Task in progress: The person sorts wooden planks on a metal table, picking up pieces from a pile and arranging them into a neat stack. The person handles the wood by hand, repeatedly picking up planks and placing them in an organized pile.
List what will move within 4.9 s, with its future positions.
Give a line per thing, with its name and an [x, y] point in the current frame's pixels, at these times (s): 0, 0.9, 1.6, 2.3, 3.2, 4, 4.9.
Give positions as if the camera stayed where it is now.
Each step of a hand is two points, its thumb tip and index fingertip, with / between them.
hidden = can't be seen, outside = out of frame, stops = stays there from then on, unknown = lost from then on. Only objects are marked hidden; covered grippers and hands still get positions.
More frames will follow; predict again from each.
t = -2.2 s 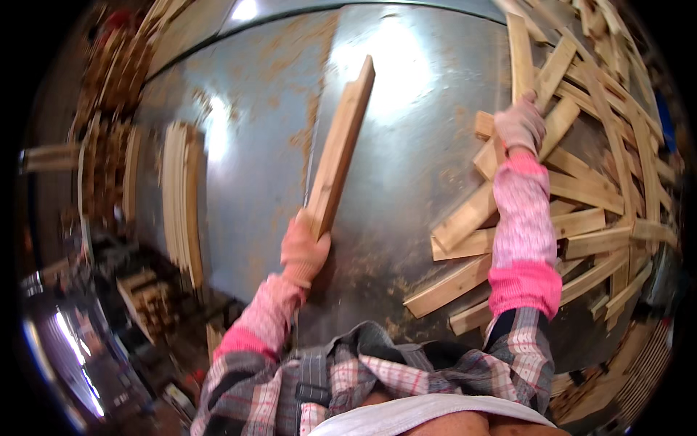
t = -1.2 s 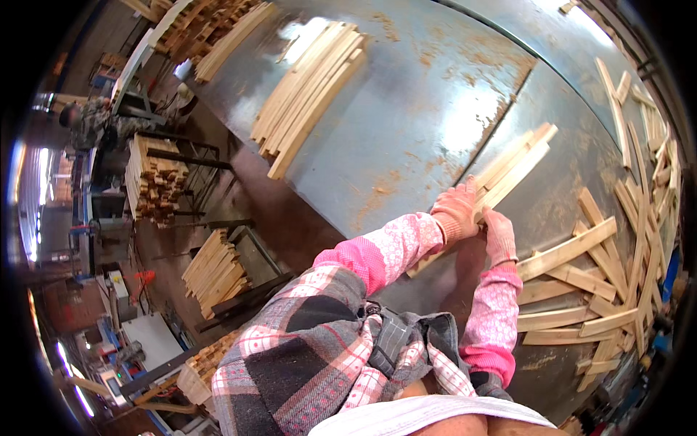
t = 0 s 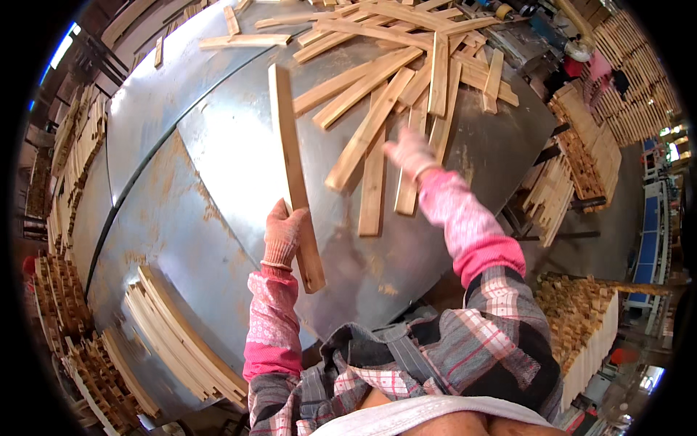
wooden plank: [292, 174] [338, 169] [280, 256] [196, 305] [193, 332] stops
wooden plank: [412, 153] [435, 132] [284, 250] [201, 298] [203, 325] stops
long wooden plank: hidden hidden [363, 182] [389, 179] [459, 172] [438, 218] [367, 198]
bundle of wooden planks: hidden hidden hidden [380, 84] [373, 63] [395, 116] [295, 247]
left hand: [309, 208]/[307, 202] [361, 196]/[357, 190] [310, 275]/[271, 279] [222, 335]/[211, 339] [330, 78]/[309, 72] [404, 148]/[397, 154] [326, 274]/[305, 272]
right hand: [388, 151]/[406, 133] [432, 146]/[432, 148] [300, 270]/[303, 264] [376, 187]/[394, 173] [496, 235]/[487, 233] [429, 106]/[429, 115] [406, 283]/[403, 268]

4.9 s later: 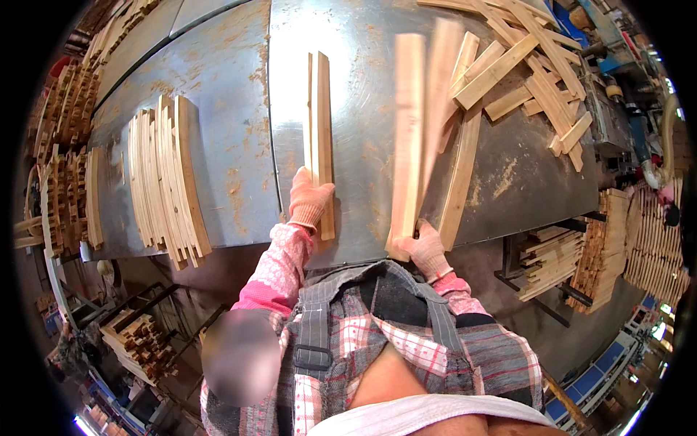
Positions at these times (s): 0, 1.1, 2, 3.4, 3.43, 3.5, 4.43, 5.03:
long wooden plank: [408, 142] [234, 174] [212, 162] hidden hidden hidden hidden hidden
bundle of wooden planks: [319, 142] [214, 172] [186, 179] stops
wooden plank: [461, 180] [458, 179] [494, 134] [440, 101] [438, 100] [428, 94] [197, 179] [200, 165]
left hand: [329, 186]/[311, 174] [213, 175]/[240, 164] [368, 141]/[363, 125] [418, 151]/[424, 154] [413, 150]/[413, 149] [408, 152]/[400, 142] [181, 218]/[173, 213] [438, 121]/[424, 114]
right hand: [397, 235]/[401, 222] [448, 195]/[471, 187] [485, 159]/[476, 146] [442, 140]/[436, 135] [435, 144]/[429, 137] [420, 147]/[413, 140] [419, 149]/[430, 137] [458, 92]/[457, 100]

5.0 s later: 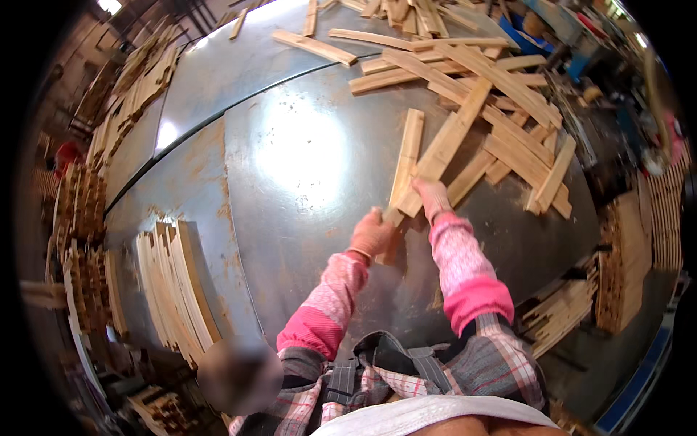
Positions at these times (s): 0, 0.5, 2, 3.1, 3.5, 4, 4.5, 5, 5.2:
bunch of wooden planks: [403, 174] [352, 221] [220, 156] [290, 164] [282, 162] [290, 77] [306, 90] [278, 77] [287, 71]
pale wooden planks: hidden [440, 169] [357, 55] [318, 166] [345, 90] [347, 58] [340, 76] [348, 67] [341, 60]
left hand: [392, 225]/[382, 216] [364, 266]/[363, 264] [234, 190]/[230, 193] [306, 190]/[312, 190] [296, 183]/[302, 184] [300, 75]/[295, 79] [310, 96]/[311, 93] [283, 84]/[283, 79] [284, 66]/[291, 74]
right hand: [414, 180]/[418, 186] [409, 243]/[409, 236] [398, 98]/[396, 81] [350, 237]/[351, 208] [365, 132]/[362, 125] [351, 69]/[350, 72] [346, 89]/[345, 94] [363, 83]/[358, 87] [357, 66]/[353, 73]

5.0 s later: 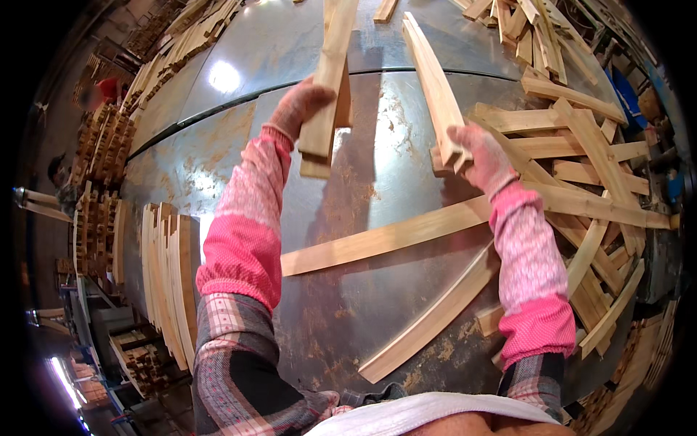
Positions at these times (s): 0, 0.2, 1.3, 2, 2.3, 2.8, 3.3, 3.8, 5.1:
bunch of wooden planks: [329, 76] [347, 69] [324, 193] [277, 98] [291, 137] [251, 313] [238, 346] [236, 338] [186, 301]
pale wooden planks: [438, 93] [429, 73] [419, 182] [357, 84] [346, 99] [339, 312] [258, 340] [256, 341] [199, 304]
left hand: [333, 92]/[338, 80] [343, 60]/[353, 72] [298, 244]/[318, 217] [266, 95]/[284, 98] [285, 136]/[308, 137] [237, 370]/[261, 336] [270, 376]/[247, 351] [259, 337]/[245, 319] [226, 337]/[204, 317]
right hand: [453, 127]/[443, 126] [450, 91]/[440, 96] [455, 241]/[437, 221] [379, 112]/[378, 114] [363, 118]/[367, 116] [390, 409]/[393, 359] [287, 393]/[299, 364] [273, 374]/[293, 348] [253, 246]/[277, 227]

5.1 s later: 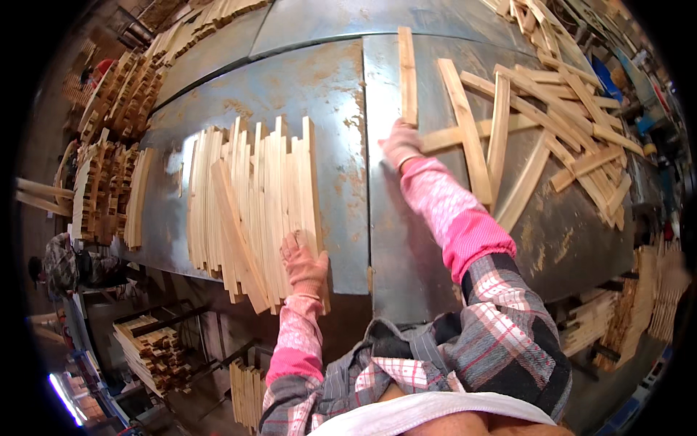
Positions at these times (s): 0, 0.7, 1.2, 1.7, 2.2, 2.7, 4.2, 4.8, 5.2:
wooden plank: [407, 78] [433, 115] [471, 170] [559, 227] [587, 305] [573, 287] hidden hidden hidden
pair of wooden planks: hidden hidden hidden hidden hidden hidden [498, 84] [509, 88] [455, 85]
left hand: [324, 256]/[299, 232] [333, 223]/[315, 208] [494, 199]/[498, 193] [556, 270]/[556, 259] [599, 277]/[614, 266] [557, 303]/[564, 293] [422, 101]/[386, 96] [374, 74]/[358, 68] [389, 41]/[376, 36]
right hand: [376, 144]/[399, 129] [473, 162]/[449, 168] [501, 260]/[483, 263] [606, 277]/[620, 256] [588, 333]/[587, 329] [570, 308]/[569, 309] [520, 129]/[524, 125] [542, 136]/[541, 123] [501, 128]/[502, 97]

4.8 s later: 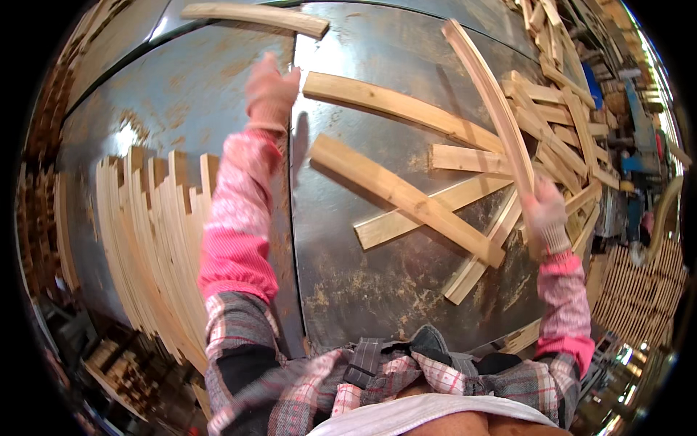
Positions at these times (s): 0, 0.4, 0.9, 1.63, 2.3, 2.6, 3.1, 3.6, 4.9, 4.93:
wooden plank: [256, 15] [245, 12] [228, 78] [310, 330] [308, 349] [281, 345] [253, 346] [262, 375] stops
pair of wooden planks: [501, 114] [416, 79] [459, 85] [472, 305] [328, 357] [296, 355] [264, 347] [272, 369] stops
long wooden plank: [405, 198] [405, 198] [405, 198] [405, 198] [405, 198] [405, 198] [424, 295] [353, 159] [333, 294] [329, 297]
wooden plank: hidden hidden hidden hidden hidden hidden [453, 276] [453, 276] [284, 222] [282, 219]
left hand: [299, 69]/[276, 59] [332, 11]/[313, 3] [234, 79]/[224, 67] [323, 315]/[316, 290] [323, 309]/[300, 303] [293, 312]/[249, 299] [273, 310]/[247, 296] [279, 310]/[246, 298] [330, 276]/[318, 258] [324, 278]/[313, 261]
right hand: [527, 192]/[530, 172] [472, 155]/[482, 111] [478, 145]/[502, 116] [475, 269]/[455, 266] [318, 332]/[316, 316] [367, 306]/[373, 274] [417, 280]/[418, 264] [407, 202]/[419, 160] [305, 201]/[329, 154] [298, 201]/[322, 155]

